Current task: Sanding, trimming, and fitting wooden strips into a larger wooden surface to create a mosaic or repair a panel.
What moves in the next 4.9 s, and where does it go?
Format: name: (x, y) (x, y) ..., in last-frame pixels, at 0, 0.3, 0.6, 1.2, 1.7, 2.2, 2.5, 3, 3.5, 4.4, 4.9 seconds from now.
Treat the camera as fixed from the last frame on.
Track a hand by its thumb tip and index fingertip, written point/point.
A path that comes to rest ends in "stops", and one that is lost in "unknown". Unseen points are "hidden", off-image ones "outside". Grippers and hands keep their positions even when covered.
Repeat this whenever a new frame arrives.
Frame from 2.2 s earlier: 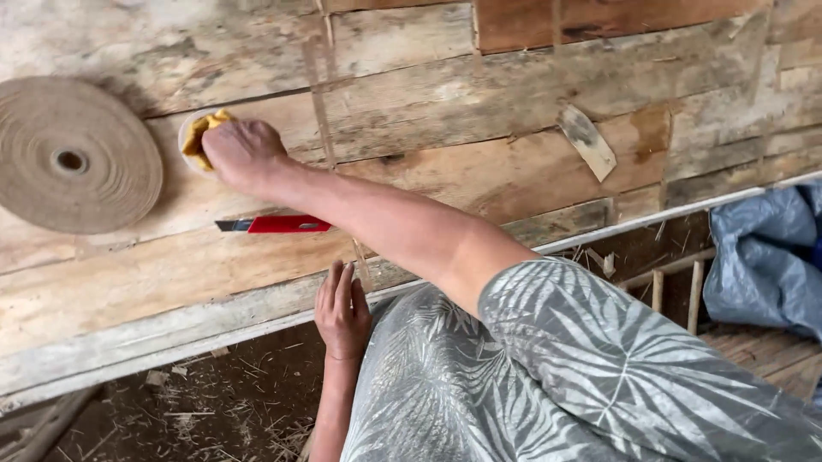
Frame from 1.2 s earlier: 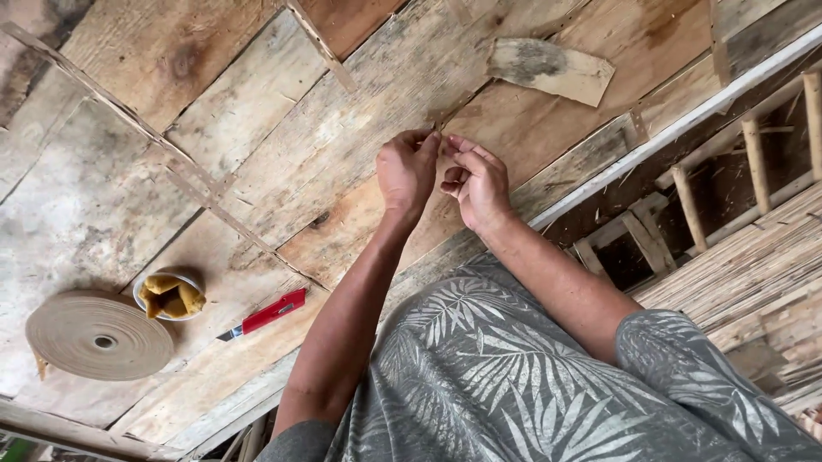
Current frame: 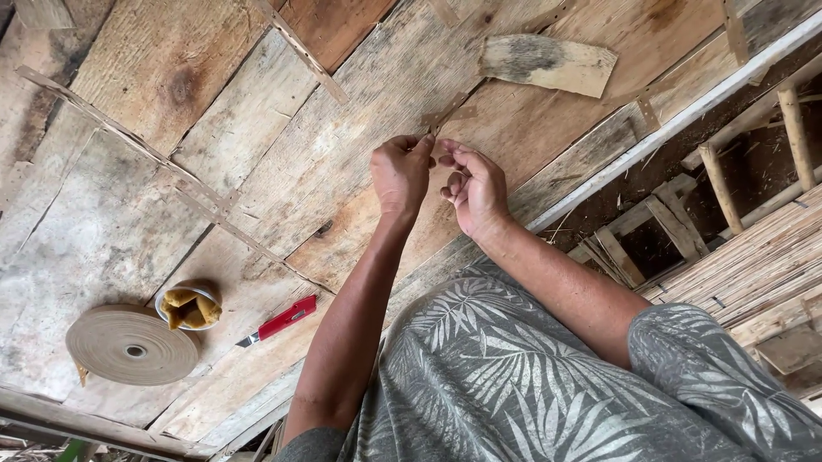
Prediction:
left hand: (430, 137)/(430, 143) (431, 141)/(435, 146) (436, 143)/(441, 146) (430, 140)/(430, 144) (411, 131)/(418, 135) (417, 139)/(426, 126) (419, 142)/(425, 122) (416, 142)/(421, 127) (417, 142)/(422, 128) (227, 321)/(220, 306) (209, 344)/(210, 311)
right hand: (456, 152)/(446, 141) (457, 156)/(447, 145) (449, 153)/(438, 146) (439, 129)/(434, 134) (432, 126)/(435, 138) (430, 129)/(436, 138) (433, 136)/(433, 145) (425, 134)/(431, 141) (444, 154)/(436, 143) (197, 346)/(161, 315) (193, 314)/(188, 311)

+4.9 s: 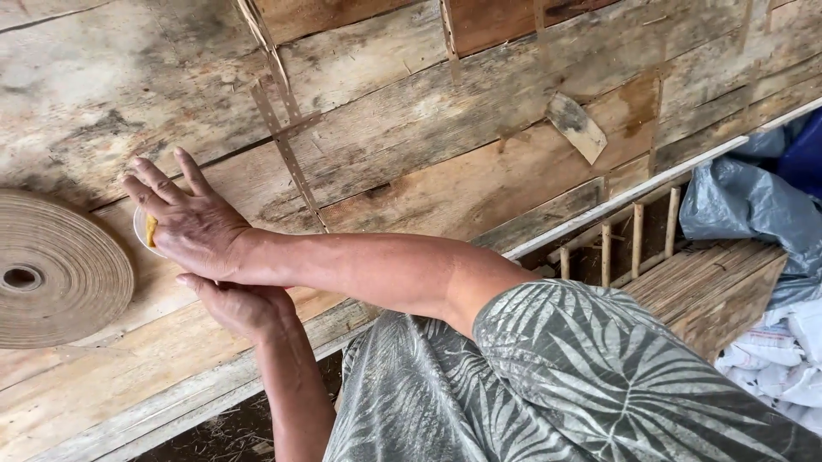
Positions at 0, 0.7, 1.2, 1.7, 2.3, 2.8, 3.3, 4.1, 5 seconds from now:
left hand: (190, 271)/(195, 234) (399, 175)/(392, 156) (456, 143)/(461, 134) (458, 140)/(460, 133) (458, 140)/(463, 132) (456, 144)/(462, 134) (464, 145)/(460, 134) (467, 144)/(463, 133) (468, 141)/(468, 133)
right hand: (167, 231)/(155, 228) (499, 155)/(492, 154) (501, 136)/(498, 143) (499, 133)/(499, 139) (499, 136)/(497, 138) (501, 148)/(496, 156) (512, 155)/(511, 121) (501, 166)/(503, 135) (491, 169)/(491, 140)

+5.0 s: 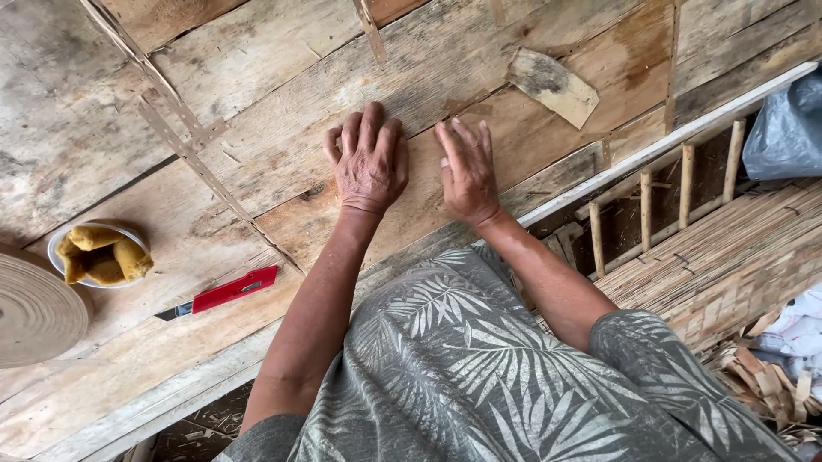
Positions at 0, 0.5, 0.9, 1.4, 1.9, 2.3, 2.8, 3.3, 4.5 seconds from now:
gray-stained wood veneer scrap: (554, 87) (548, 78) (526, 104) (473, 129) (473, 141) (494, 150) (474, 139) (481, 124) (507, 120)
left hand: (400, 134)/(397, 125) (400, 128)/(398, 128) (405, 131)/(401, 102) stops
right hand: (444, 156)/(438, 124) (549, 91)/(574, 48) (544, 107)/(525, 88) (486, 157)/(454, 121) (485, 169)/(457, 128) (495, 175)/(483, 135) (479, 162)/(455, 121) (492, 145)/(464, 113) (511, 135)/(484, 105)

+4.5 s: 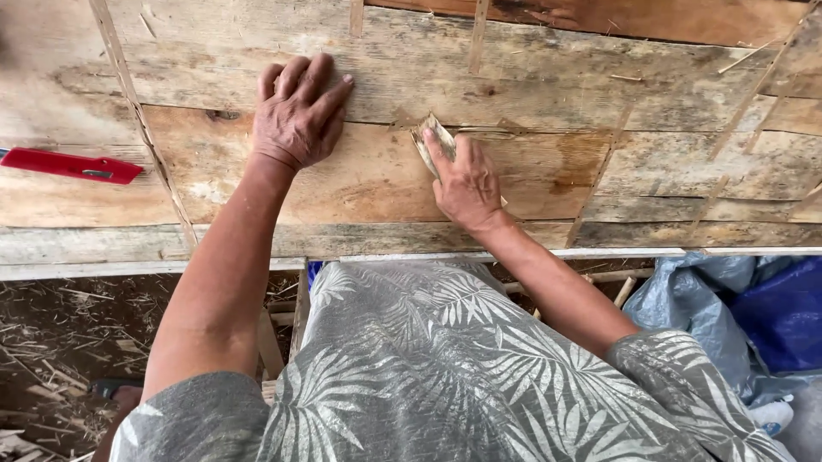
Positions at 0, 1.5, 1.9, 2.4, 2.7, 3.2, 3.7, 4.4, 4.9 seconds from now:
gray-stained wood veneer scrap: (444, 157) outside outside (451, 2) outside outside (378, 38) (378, 76) (514, 181)
left hand: (342, 105)/(350, 78) (350, 4)/outside (351, 8)/outside (333, 16)/outside (329, 24)/outside (330, 27)/outside (350, 27)/outside (345, 13)/outside (385, 35)/outside
right hand: (443, 173)/(430, 131) outside outside outside outside outside (351, 34)/outside (357, 82)/(363, 23) (503, 162)/(533, 134)

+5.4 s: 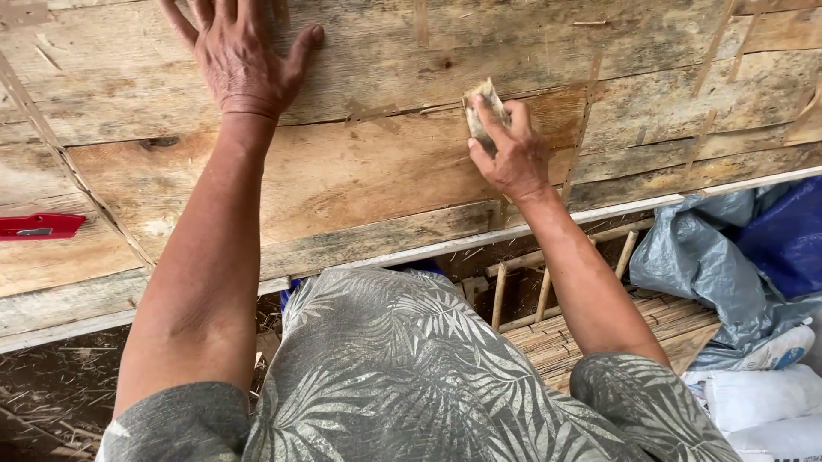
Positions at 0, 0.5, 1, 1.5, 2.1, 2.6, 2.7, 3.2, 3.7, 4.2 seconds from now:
gray-stained wood veneer scrap: (491, 126) (510, 140) (516, 157) (514, 159) (511, 156) (528, 152) (525, 150) (545, 156) (556, 154) (549, 147)
left hand: (326, 20)/outside (326, 24)/outside (432, 104)/(436, 93) (440, 99)/(434, 104) (430, 105)/(433, 104) (424, 104)/(430, 107) (417, 105)/(428, 105) (385, 125)/(432, 112) (390, 231)/(399, 207) (335, 238)/(333, 217)
right hand: (475, 141)/(481, 99) (498, 154)/(501, 114) (511, 156)/(533, 122) (509, 155)/(534, 120) (503, 155)/(533, 119) (518, 148)/(551, 116) (519, 149)/(549, 117) (536, 151)/(573, 122) (549, 146)/(579, 131) (541, 150)/(573, 130)

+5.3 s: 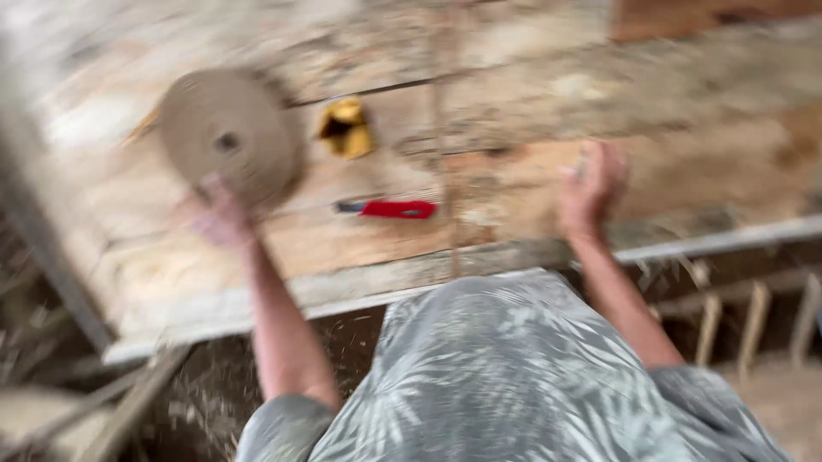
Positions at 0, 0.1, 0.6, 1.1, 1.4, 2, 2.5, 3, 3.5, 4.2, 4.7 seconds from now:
large roll of brown paper tape: (227, 141) (226, 145) (243, 125) (212, 174) (486, 212) (493, 205) (485, 192) (473, 192) (471, 189) (491, 196) (491, 196)
gray-stained wood veneer scrap: (583, 169) (598, 188) (584, 179) (593, 168) (627, 186) (655, 188) stops
short torn piece of brown tape: hidden hidden hidden hidden hidden hidden hidden hidden hidden (616, 161) (612, 211)
left hand: (208, 177)/(196, 193) (196, 170)/(200, 187) (202, 173)/(196, 139) (160, 175)/(157, 155) (484, 157)/(481, 134) (520, 160)/(515, 148) (549, 206)/(545, 182) (533, 197)/(526, 183) (536, 194)/(527, 179) (371, 190)/(343, 211) (332, 164)/(337, 153)
right hand: (570, 172)/(590, 145) (555, 167)/(574, 142) (567, 176)/(596, 149) (579, 183)/(617, 146) (629, 178)/(635, 156) (573, 188)/(569, 186) (560, 183)/(561, 178) (550, 181)/(552, 181) (563, 152)/(565, 152) (620, 164)/(626, 154) (614, 190)/(615, 188)

